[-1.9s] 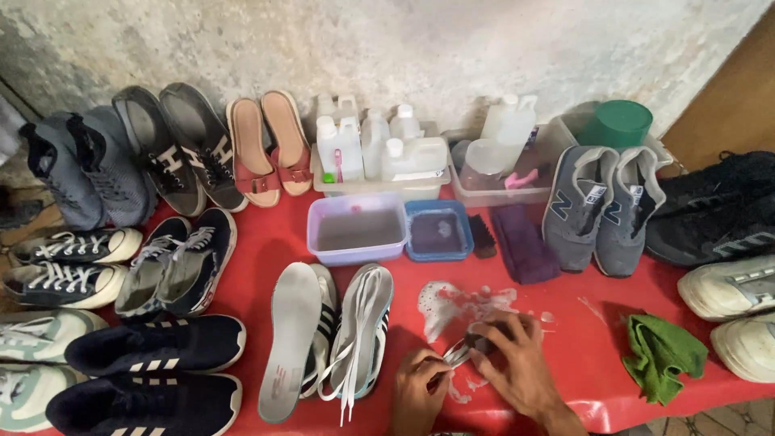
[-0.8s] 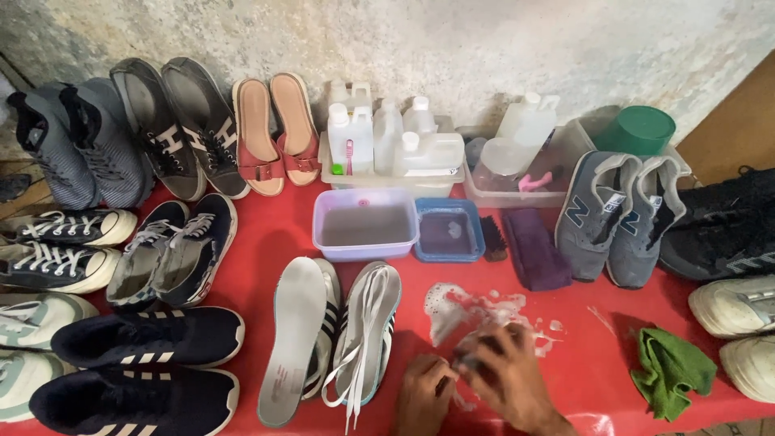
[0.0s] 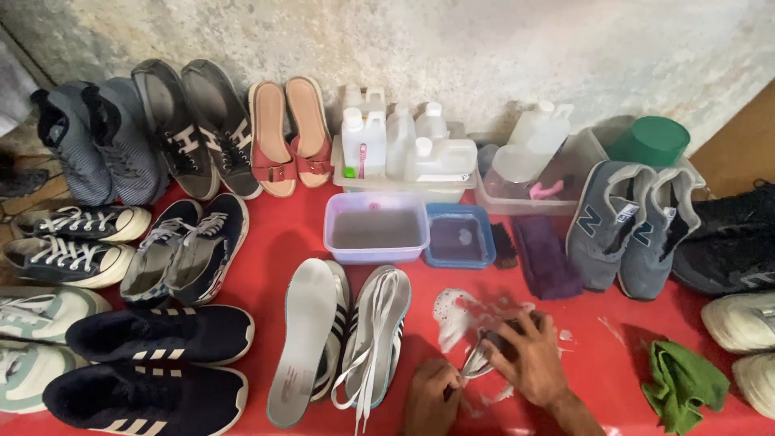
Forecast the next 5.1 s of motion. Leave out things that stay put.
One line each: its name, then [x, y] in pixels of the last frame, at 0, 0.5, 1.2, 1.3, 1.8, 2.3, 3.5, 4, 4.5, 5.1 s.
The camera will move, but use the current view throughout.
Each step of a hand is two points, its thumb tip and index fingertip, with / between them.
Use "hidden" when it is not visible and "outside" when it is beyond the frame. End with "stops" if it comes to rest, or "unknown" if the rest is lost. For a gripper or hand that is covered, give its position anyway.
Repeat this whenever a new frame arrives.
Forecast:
dark scrubbing brush: [503, 339] [495, 345] [501, 330] [484, 344] [499, 329] [507, 349] [492, 356] [497, 337] [514, 328] [511, 332]
left hand: [464, 381]/[451, 391] [460, 379]/[447, 390] [461, 379]/[449, 389] [463, 377]/[450, 391] [464, 379]/[449, 390] [463, 377]/[465, 382] [466, 380]/[461, 383] [466, 379]/[469, 380] stops
right hand: [484, 345]/[485, 329] [474, 354]/[468, 340] [481, 339]/[481, 322] [464, 366]/[460, 350] [476, 335]/[478, 320] [485, 367]/[483, 348] [474, 374]/[466, 356] [469, 350]/[467, 338] [486, 335]/[486, 322] [484, 341]/[482, 326]

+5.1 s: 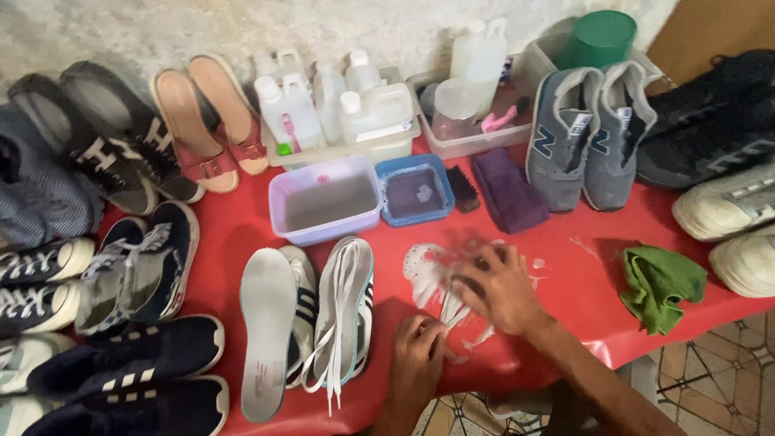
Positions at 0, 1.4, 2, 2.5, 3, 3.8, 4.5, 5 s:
bundle of white shoelace: [454, 308] [442, 319] [445, 317] [456, 307] [450, 314] [444, 319] [446, 319] [452, 305]
dark scrubbing brush: [480, 274] [463, 292] [468, 290] [482, 270] [472, 284] [466, 289] [471, 292] [484, 271]
right hand: [454, 289]/[451, 274] [440, 311]/[432, 305] [446, 315]/[439, 301] [451, 288]/[453, 270] [446, 307]/[436, 288] [441, 312]/[433, 300] [450, 314]/[439, 304] [461, 282]/[460, 267]

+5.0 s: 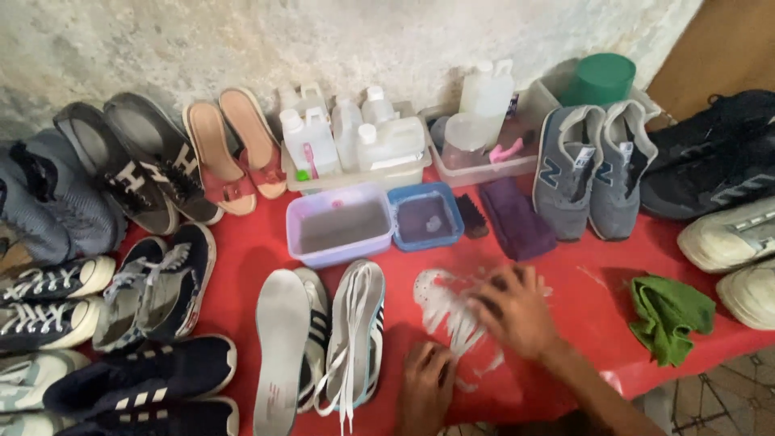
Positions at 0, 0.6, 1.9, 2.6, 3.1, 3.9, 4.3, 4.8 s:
dark scrubbing brush: [494, 297] [493, 295] [491, 296] [478, 312] [492, 305] [477, 316] [487, 304] [485, 309]
right hand: [471, 307]/[470, 292] [462, 308]/[465, 293] [464, 306]/[468, 295] [452, 327]/[451, 311] [464, 316]/[466, 306] [449, 343]/[452, 331] [464, 316]/[457, 303] [463, 323]/[461, 308]

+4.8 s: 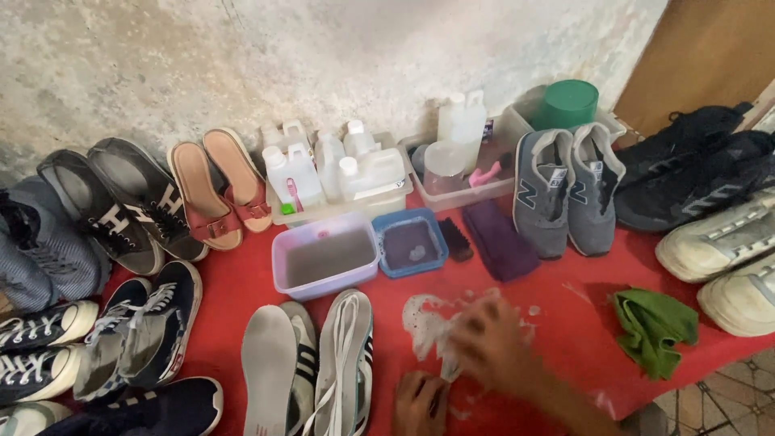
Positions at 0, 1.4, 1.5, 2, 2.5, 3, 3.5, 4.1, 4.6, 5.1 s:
bundle of white shoelace: [449, 366] [439, 386] [438, 388] [441, 382] [451, 363] [436, 378] [455, 356] [436, 381] [450, 367] [450, 365]
dark scrubbing brush: [473, 333] [464, 357] [465, 358] [464, 349] [479, 331] [459, 360] [493, 315] [459, 358] [471, 329] [472, 335]
left hand: [447, 386]/[444, 386] [448, 392]/[427, 395] stops
right hand: [452, 349]/[449, 334] [450, 385]/[447, 375] [448, 384]/[445, 380] [452, 370]/[443, 364] [453, 343]/[454, 332] [436, 384]/[438, 369] [461, 325]/[471, 306] [435, 382]/[438, 373] [449, 348]/[448, 328] [448, 347]/[447, 338]

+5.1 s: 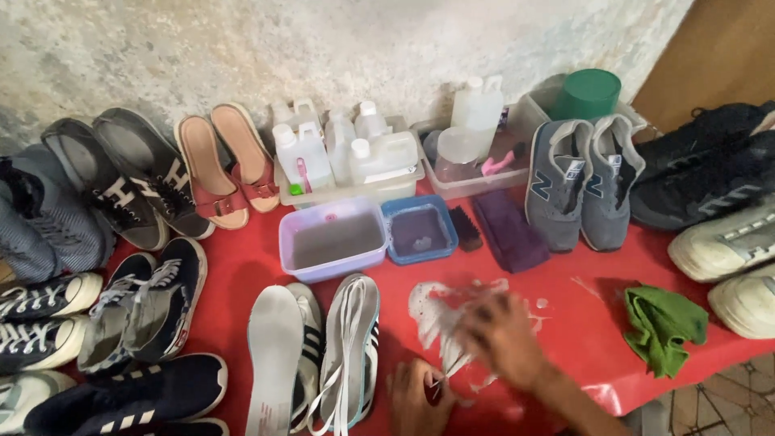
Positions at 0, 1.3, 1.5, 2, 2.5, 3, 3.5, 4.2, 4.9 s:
bundle of white shoelace: [454, 354] [438, 377] [459, 348] [441, 367] [460, 345] [458, 344] [455, 361] [457, 353] [472, 359]
dark scrubbing brush: [482, 325] [462, 345] [487, 311] [467, 344] [503, 312] [556, 329] [556, 329] [556, 329] [550, 323]
left hand: [441, 384]/[432, 384] [452, 377]/[428, 388] [442, 389]/[431, 388] [449, 382]/[430, 386] [441, 387]/[428, 388] [447, 380]/[442, 367] [451, 379]/[440, 360] [429, 361]/[438, 368] [455, 386]/[452, 377]
right hand: [455, 336]/[454, 326] [445, 361]/[435, 351] [458, 319]/[463, 307] [439, 364]/[440, 354] [475, 324]/[474, 305] [480, 342]/[479, 324] [474, 353]/[471, 341] [483, 344]/[463, 334] [520, 339]/[549, 309]

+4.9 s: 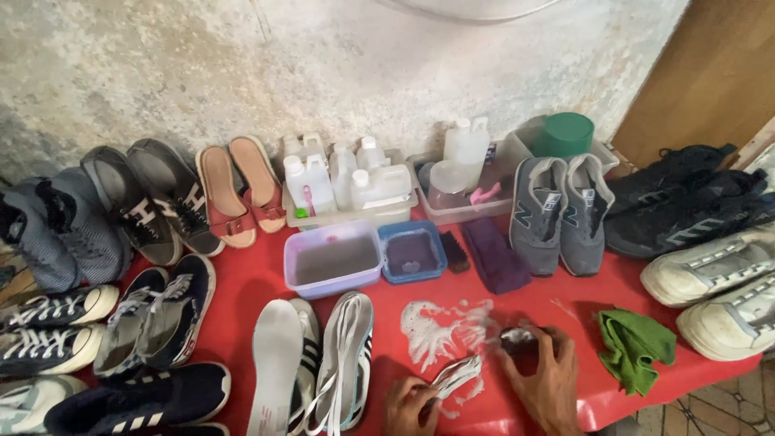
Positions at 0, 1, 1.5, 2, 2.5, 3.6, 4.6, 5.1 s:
bundle of white shoelace: [457, 375] [440, 383] [429, 383] [445, 377] [427, 391] [442, 381] [430, 389] [449, 372]
dark scrubbing brush: [527, 342] [465, 365] [452, 376] [472, 354] [452, 373] [465, 352] [455, 379] [486, 357]
left hand: [440, 400]/[437, 392] [430, 408]/[434, 393] [429, 400]/[422, 398] [433, 398]/[419, 406] stops
right hand: [501, 357]/[527, 329] [443, 373]/[443, 357] [428, 388]/[428, 375] [449, 364]/[452, 351] [432, 387]/[430, 373] [442, 358]/[445, 349] [427, 403]/[434, 386] [462, 362]/[465, 341]

